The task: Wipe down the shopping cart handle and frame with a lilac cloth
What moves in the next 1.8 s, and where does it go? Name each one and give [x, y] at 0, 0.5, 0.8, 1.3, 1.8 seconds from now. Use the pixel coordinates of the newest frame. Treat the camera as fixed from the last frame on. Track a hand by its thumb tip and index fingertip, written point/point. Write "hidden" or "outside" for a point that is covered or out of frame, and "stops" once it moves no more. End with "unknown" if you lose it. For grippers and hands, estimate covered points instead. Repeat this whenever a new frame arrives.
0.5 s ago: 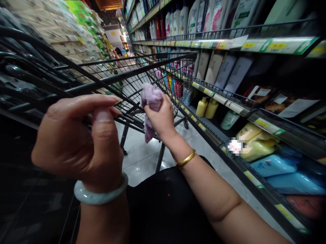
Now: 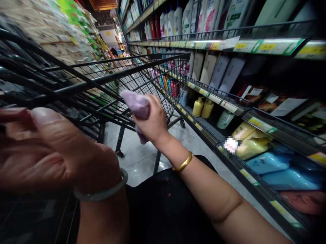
lilac cloth: [137, 107] [127, 108] [135, 107] [125, 111] [139, 107]
right hand: [135, 110]/[139, 101] [127, 114]/[132, 101] [132, 112]/[136, 102] [127, 117]/[130, 103] [135, 111]/[141, 101]

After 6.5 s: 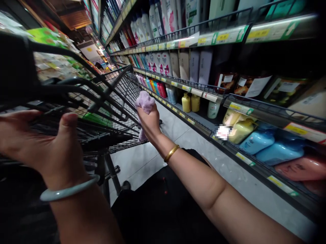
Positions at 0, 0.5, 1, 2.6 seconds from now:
lilac cloth: [145, 105] [146, 118] [147, 130] hidden
black wire shopping cart: hidden [94, 116] [84, 117] [57, 132]

